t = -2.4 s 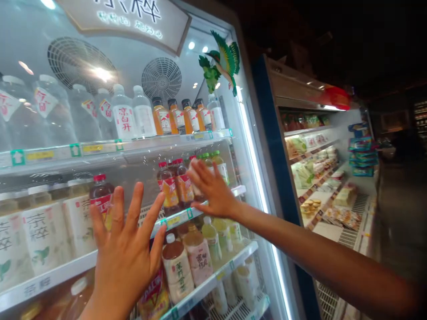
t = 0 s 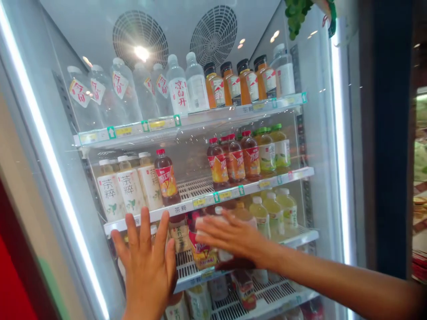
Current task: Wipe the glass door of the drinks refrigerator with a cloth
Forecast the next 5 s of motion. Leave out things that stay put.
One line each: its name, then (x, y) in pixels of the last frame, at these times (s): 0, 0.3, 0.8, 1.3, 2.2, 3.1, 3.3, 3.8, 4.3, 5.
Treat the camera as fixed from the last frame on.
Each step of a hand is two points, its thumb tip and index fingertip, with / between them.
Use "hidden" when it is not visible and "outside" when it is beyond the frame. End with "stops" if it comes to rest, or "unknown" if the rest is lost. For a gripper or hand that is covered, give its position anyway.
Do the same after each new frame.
small white cloth: (210, 228) (233, 223) (259, 205) (283, 172) (302, 194) (200, 251) (187, 208) (211, 238) (317, 223) (330, 163)
left hand: (168, 236)/(165, 211) (192, 235)/(196, 210) (213, 230)/(221, 203) (220, 225)/(225, 201) (232, 227)/(240, 206) (159, 272)/(152, 251) (156, 270)/(149, 250) (172, 264)/(167, 247) (253, 230)/(266, 209) (249, 222)/(267, 197)
right hand: (212, 244)/(198, 217) (239, 236)/(228, 211) (259, 232)/(256, 196) (264, 206)/(276, 175) (272, 209)/(288, 184) (179, 258)/(190, 231) (170, 242)/(179, 216) (187, 261)/(198, 230) (290, 234)/(306, 208) (305, 188)/(330, 162)

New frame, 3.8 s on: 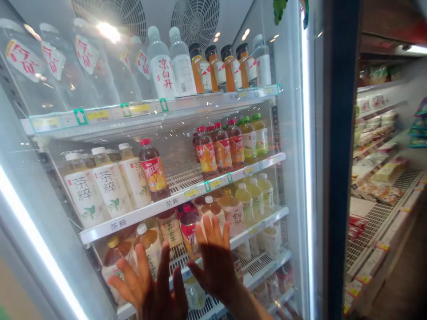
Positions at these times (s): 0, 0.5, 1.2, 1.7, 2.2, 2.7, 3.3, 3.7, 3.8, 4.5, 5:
small white cloth: (208, 229) (296, 200) (304, 147) (230, 175) (177, 207) (165, 190) (174, 221) (191, 193) (206, 189) (259, 112) (232, 97)
left hand: (169, 266)/(165, 249) (246, 215)/(259, 193) (242, 208)/(259, 181) (198, 218)/(199, 191) (141, 237)/(131, 213) (137, 238)/(126, 215) (139, 238)/(128, 218) (158, 217)/(149, 188) (173, 198)/(171, 165) (237, 129)/(244, 95) (213, 128)/(208, 88)
right hand: (185, 259)/(195, 223) (275, 214)/(287, 189) (285, 171)/(304, 146) (207, 209)/(225, 171) (152, 228)/(163, 190) (148, 222)/(153, 189) (150, 252)/(160, 210) (170, 231)/(180, 183) (187, 215)/(195, 171) (245, 139)/(254, 97) (220, 134)/(218, 82)

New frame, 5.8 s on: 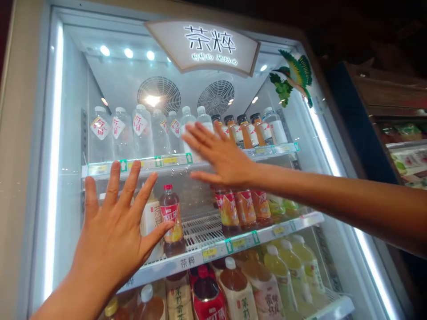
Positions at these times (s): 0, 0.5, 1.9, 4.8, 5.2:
small white cloth: (196, 140) (282, 130) (304, 173) outside outside
left hand: (175, 225)/(158, 173) (243, 204)/(240, 157) (270, 236)/(279, 199) outside outside
right hand: (191, 186)/(181, 143) (264, 174)/(266, 134) (300, 232)/(296, 183) outside outside

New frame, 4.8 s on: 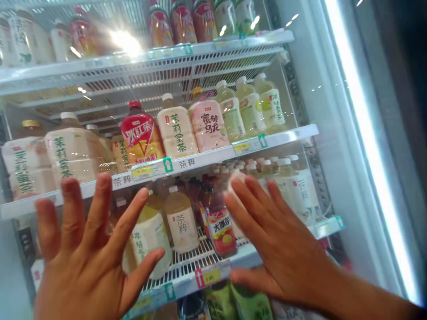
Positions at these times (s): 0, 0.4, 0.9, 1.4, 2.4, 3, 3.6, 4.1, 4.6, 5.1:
small white cloth: (240, 191) (244, 238) outside outside outside (221, 286) (221, 255) (240, 244) (227, 241) (227, 292)
left hand: (158, 248)/(143, 195) (166, 287)/(135, 255) outside/(148, 312) outside/(149, 314) outside/(150, 315) outside/(150, 317) outside/(151, 316) outside/(151, 316) stops
right hand: (214, 254)/(216, 175) (208, 308)/(230, 243) outside/(217, 303) outside/(219, 319) outside outside/(205, 287) outside/(206, 264) (203, 306)/(225, 256) (193, 305)/(214, 251) outside/(206, 290)

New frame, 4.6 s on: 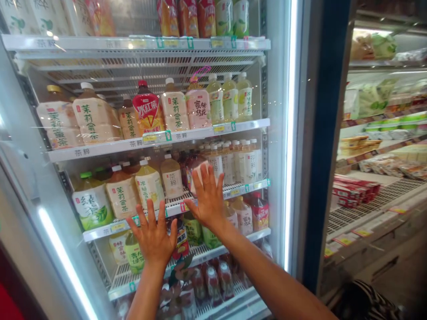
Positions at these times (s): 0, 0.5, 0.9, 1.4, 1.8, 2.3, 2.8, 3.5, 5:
small white cloth: (202, 175) (199, 199) (191, 203) (186, 161) (174, 150) (187, 147) (212, 130) (148, 132) hidden
left hand: (175, 219)/(163, 203) (174, 219)/(163, 203) (168, 216)/(163, 196) (172, 156)/(171, 127) (166, 145)/(159, 109) (171, 146)/(171, 107) (176, 145)/(174, 109) (149, 137)/(134, 102) (176, 153)/(169, 119)
right hand: (182, 204)/(195, 177) (183, 223)/(190, 196) (185, 228)/(177, 196) (189, 192)/(174, 160) (183, 180)/(163, 145) (197, 177)/(180, 140) (209, 159)/(208, 117) (145, 171)/(141, 116) (199, 172)/(207, 135)

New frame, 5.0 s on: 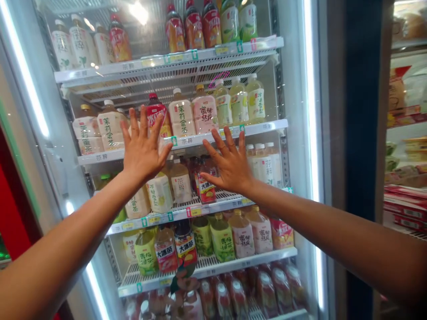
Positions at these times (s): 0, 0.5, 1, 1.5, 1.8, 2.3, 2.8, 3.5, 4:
left hand: (175, 157)/(168, 125) (173, 166)/(165, 136) (185, 196)/(181, 170) (182, 180)/(176, 151) (189, 226)/(195, 202) (185, 225)/(192, 199) (177, 219)/(184, 190) (170, 215)/(171, 180) (193, 235)/(196, 201)
right hand: (199, 176)/(204, 139) (198, 184)/(205, 154) (200, 194)/(203, 167) (200, 194)/(203, 168) unknown

